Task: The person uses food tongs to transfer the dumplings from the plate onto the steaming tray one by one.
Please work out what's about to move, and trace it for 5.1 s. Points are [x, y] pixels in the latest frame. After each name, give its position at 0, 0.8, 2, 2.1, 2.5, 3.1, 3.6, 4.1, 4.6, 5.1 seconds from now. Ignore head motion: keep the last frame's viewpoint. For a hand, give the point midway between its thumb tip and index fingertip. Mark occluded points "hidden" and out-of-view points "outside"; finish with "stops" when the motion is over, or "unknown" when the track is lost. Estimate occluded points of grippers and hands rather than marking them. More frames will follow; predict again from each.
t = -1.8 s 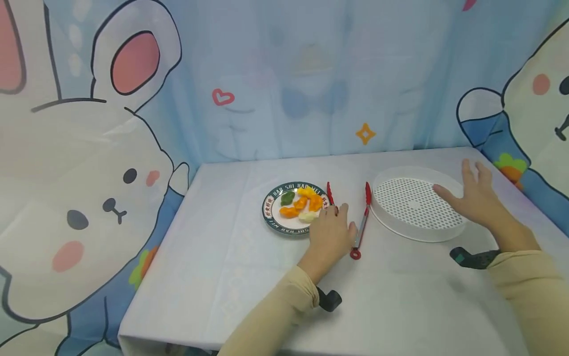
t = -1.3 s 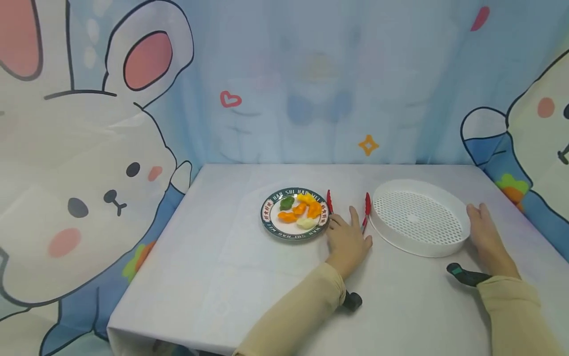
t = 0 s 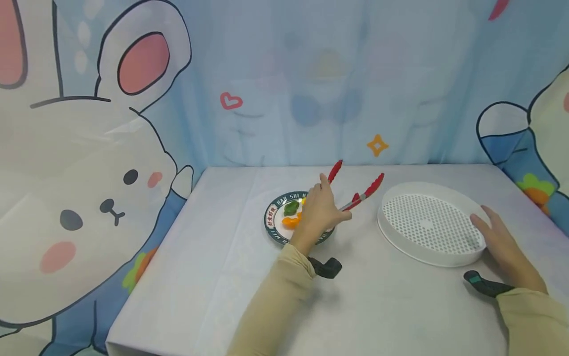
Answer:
red-tipped metal tongs: [347, 198] [261, 208] [269, 216] [269, 215] [269, 208] [317, 198] [352, 214] [353, 215] [350, 204] [294, 194]
white perforated steaming tray: [432, 223] [432, 222] hidden hidden [407, 221] stops
green dumpling: [291, 208] hidden [292, 206] [292, 206] [293, 194] [345, 185] [380, 209] [373, 213] [385, 214] [385, 214]
left hand: [350, 193] [275, 207] [282, 216] [282, 216] [282, 209] [324, 203] [356, 215] [358, 215] [349, 204] [301, 197]

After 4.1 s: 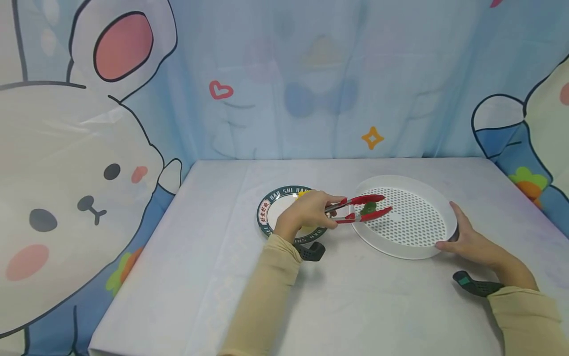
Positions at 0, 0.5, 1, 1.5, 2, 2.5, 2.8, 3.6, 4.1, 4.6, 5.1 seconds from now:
red-tipped metal tongs: [349, 211] [346, 200] [288, 189] [278, 195] [271, 207] [272, 221] [276, 220] [279, 218] [288, 207] [332, 196] [349, 210]
green dumpling: [369, 208] [382, 208] stops
white dumpling: [307, 225] [307, 225] [307, 225] [307, 225] [307, 225] [307, 225] [307, 225] [304, 217] [314, 204] [357, 190] [374, 207]
left hand: [354, 211] [345, 200] [296, 192] [291, 197] [282, 209] [278, 219] [281, 219] [285, 218] [293, 211] [336, 201] [353, 213]

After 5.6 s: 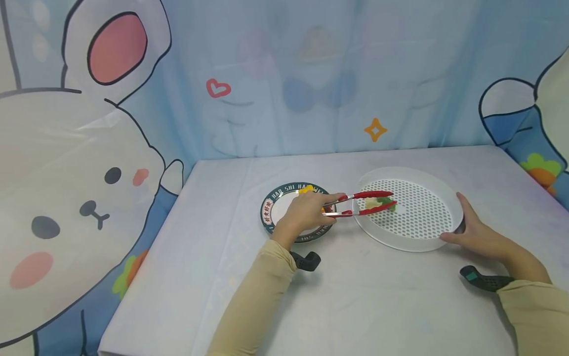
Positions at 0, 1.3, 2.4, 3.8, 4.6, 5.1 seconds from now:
red-tipped metal tongs: [354, 205] [292, 185] [257, 218] [311, 200] [356, 211] [356, 212]
orange dumpling: [288, 221] [288, 221] [288, 221] [346, 197] [385, 224] [385, 224]
left hand: [354, 206] [301, 188] [260, 218] [317, 204] [357, 213] [357, 213]

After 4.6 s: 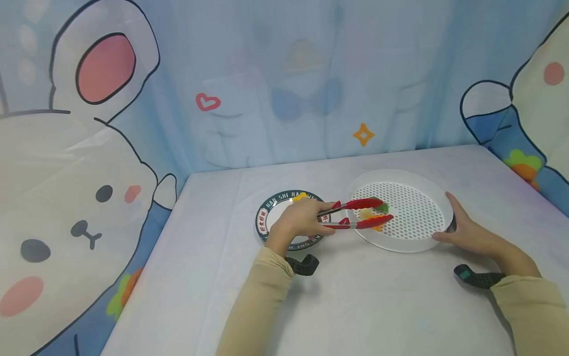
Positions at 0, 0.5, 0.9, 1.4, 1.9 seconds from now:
red-tipped metal tongs: [349, 215] [349, 215] [299, 204] [284, 209] [283, 214]
left hand: [350, 217] [350, 217] [306, 208] [292, 211] [290, 217]

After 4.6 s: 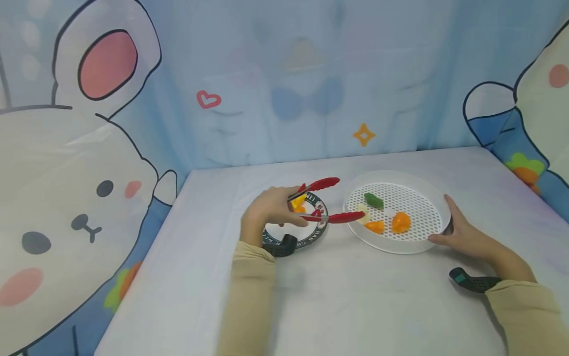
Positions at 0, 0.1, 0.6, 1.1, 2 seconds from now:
red-tipped metal tongs: hidden [295, 206] [264, 218] [266, 218] [306, 189]
orange dumpling: [299, 210] [299, 210] [299, 210] [299, 213] [337, 179]

